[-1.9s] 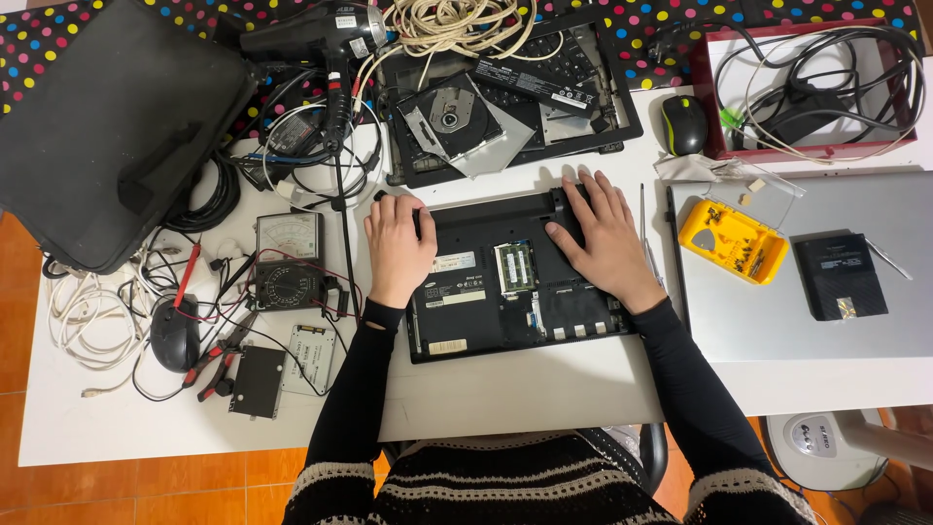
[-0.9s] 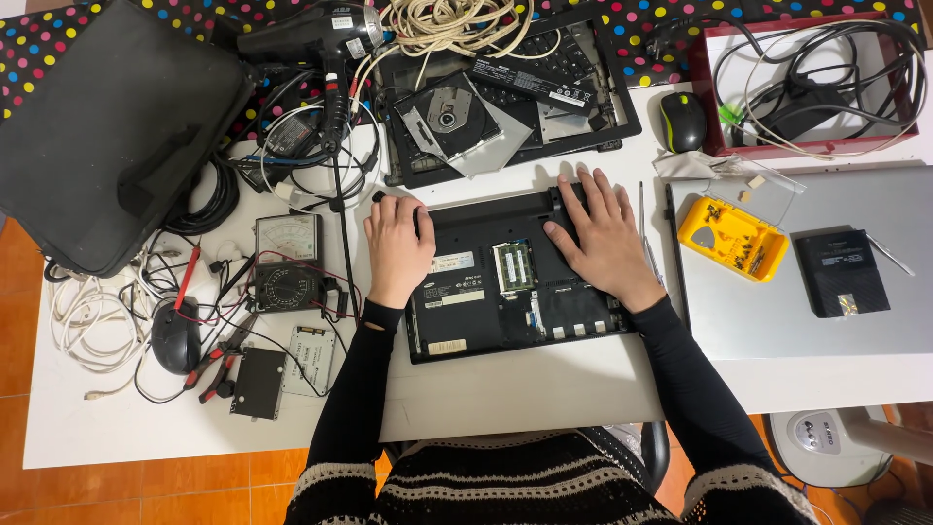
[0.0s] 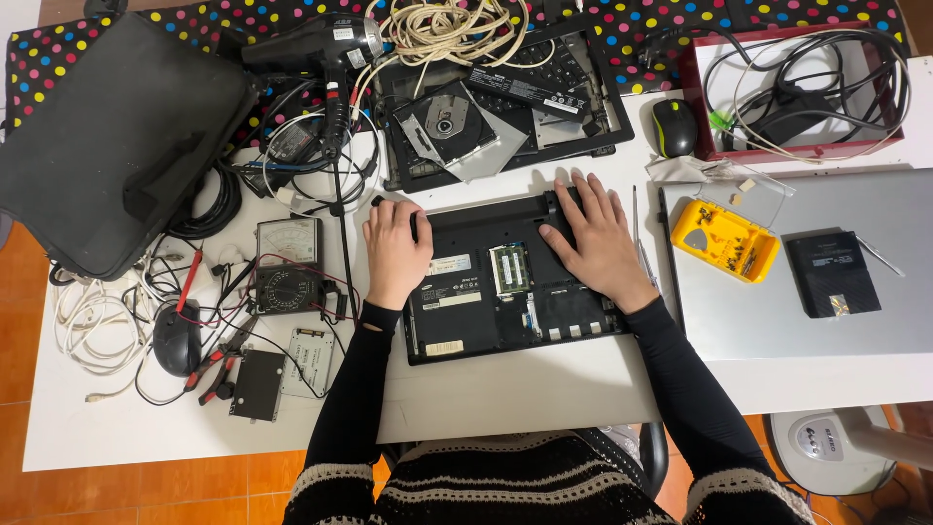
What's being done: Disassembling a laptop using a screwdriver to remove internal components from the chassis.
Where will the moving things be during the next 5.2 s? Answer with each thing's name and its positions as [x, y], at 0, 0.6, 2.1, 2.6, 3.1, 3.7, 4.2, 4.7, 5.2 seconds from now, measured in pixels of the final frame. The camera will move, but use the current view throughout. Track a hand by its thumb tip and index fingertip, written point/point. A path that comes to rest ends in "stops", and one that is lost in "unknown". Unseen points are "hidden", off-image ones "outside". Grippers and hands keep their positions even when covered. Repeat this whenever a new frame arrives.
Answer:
left hand: [421, 217]/[418, 215] [421, 216]/[418, 214] [880, 435]/outside unknown
right hand: [544, 231]/[560, 182] [544, 231]/[560, 182] [543, 235]/[557, 186] [554, 224]/[570, 176] [535, 219]/[551, 171] [588, 257]/[604, 212] [543, 240]/[558, 192] [547, 245]/[560, 194] [550, 238]/[560, 192]

